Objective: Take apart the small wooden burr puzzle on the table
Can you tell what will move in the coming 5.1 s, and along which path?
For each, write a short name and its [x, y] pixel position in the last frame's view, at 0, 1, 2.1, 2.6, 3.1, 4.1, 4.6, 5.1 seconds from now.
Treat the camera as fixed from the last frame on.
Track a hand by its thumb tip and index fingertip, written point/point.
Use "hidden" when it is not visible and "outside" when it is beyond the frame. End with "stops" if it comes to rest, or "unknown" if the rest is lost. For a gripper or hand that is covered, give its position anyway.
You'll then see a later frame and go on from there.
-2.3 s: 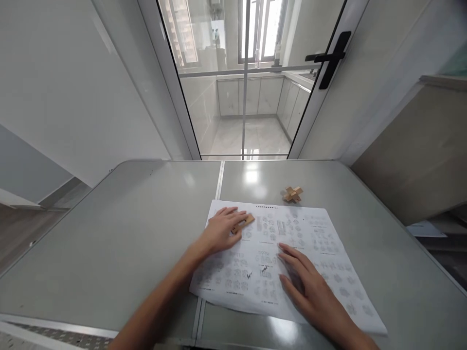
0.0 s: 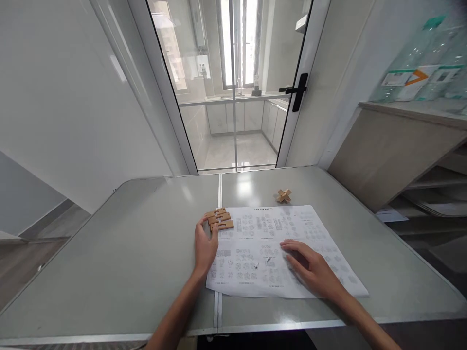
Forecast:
small wooden burr puzzle: [284, 196] [284, 196] [284, 196] [285, 196] [282, 201] [282, 271] [284, 275] [262, 281]
left hand: [215, 223]/[209, 217] [229, 266]/[228, 255] [230, 259]/[226, 252] [229, 262]/[229, 257] [229, 264]/[230, 260] [229, 271]/[232, 266] [230, 271]/[234, 266] [249, 273]/[249, 263]
right hand: [290, 256]/[282, 249] [290, 249]/[286, 252] [292, 204]/[293, 193] [285, 201]/[284, 192] [281, 205]/[283, 200] [293, 276]/[289, 272] [295, 283]/[289, 274] [276, 290]/[271, 283]

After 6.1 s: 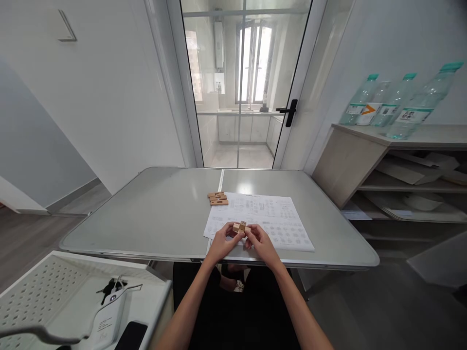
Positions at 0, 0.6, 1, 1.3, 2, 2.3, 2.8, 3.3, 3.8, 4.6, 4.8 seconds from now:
left hand: [244, 233]/[242, 225] [243, 232]/[242, 226] [244, 234]/[242, 224] [247, 242]/[242, 221] [245, 236]/[240, 218] [243, 234]/[235, 214] [245, 242]/[241, 217] [248, 245]/[242, 226] stops
right hand: [246, 230]/[246, 229] [246, 230]/[245, 230] [246, 230]/[245, 229] [246, 232]/[244, 230] [245, 234]/[245, 231] [244, 233]/[244, 230] [244, 230]/[243, 229] [248, 229]/[246, 234] [248, 231]/[247, 235] [248, 228]/[249, 237] [248, 228]/[249, 239]

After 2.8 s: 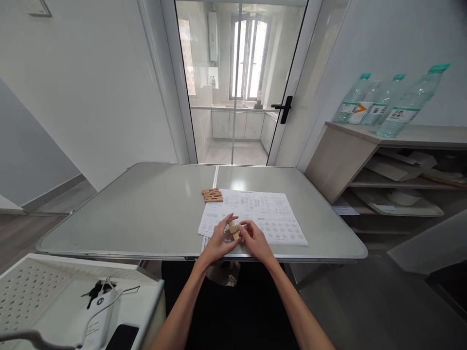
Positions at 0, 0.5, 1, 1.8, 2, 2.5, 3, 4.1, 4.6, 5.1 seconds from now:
left hand: [240, 240]/[236, 215] [243, 242]/[237, 223] [244, 241]/[239, 226] [245, 244]/[238, 224] [244, 245]/[239, 223] stops
right hand: [239, 228]/[238, 226] [243, 227]/[241, 231] [243, 229]/[242, 232] [244, 226]/[244, 235] [243, 225]/[244, 236] [245, 226]/[242, 231] [244, 226]/[244, 234] [244, 227]/[248, 235] [244, 226]/[246, 232] [244, 228]/[244, 230]

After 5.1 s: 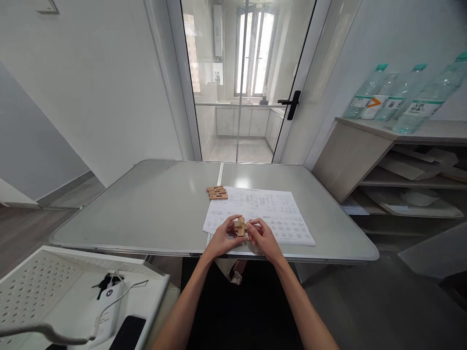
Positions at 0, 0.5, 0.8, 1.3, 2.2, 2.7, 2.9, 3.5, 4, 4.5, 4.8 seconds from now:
notched wooden puzzle piece: hidden hidden hidden hidden [237, 225] [220, 211] [215, 206] stops
left hand: [248, 239]/[243, 217] [249, 240]/[243, 220] [248, 240]/[242, 218] [248, 240]/[242, 218] [245, 237]/[239, 216] [228, 216]/[218, 205] [223, 208]/[210, 201] [221, 206]/[209, 202] [231, 212]/[231, 206] [246, 219]/[245, 222] [243, 214]/[242, 220]

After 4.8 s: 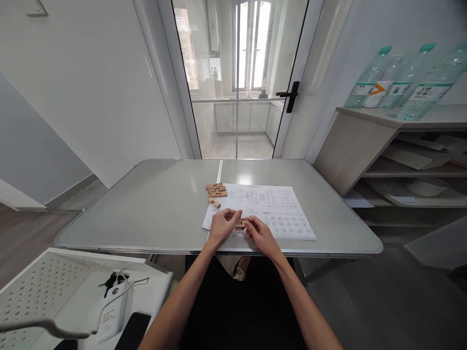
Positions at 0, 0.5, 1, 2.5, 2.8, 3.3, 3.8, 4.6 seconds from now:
small wooden burr puzzle: [239, 224] [237, 223] [240, 220] [230, 209] [221, 203] [216, 206] stops
notched wooden puzzle piece: hidden [233, 225] [226, 219] [209, 213] stops
left hand: [242, 211]/[242, 217] [237, 211]/[235, 220] [225, 206]/[224, 216] [206, 210]/[206, 212] [207, 215]/[207, 216] stops
right hand: [245, 222]/[241, 223] [245, 225]/[240, 224] [250, 221]/[245, 219] [237, 206]/[236, 207] [227, 201]/[226, 201] [240, 219]/[238, 219] [259, 222]/[258, 223] [262, 221]/[261, 221]

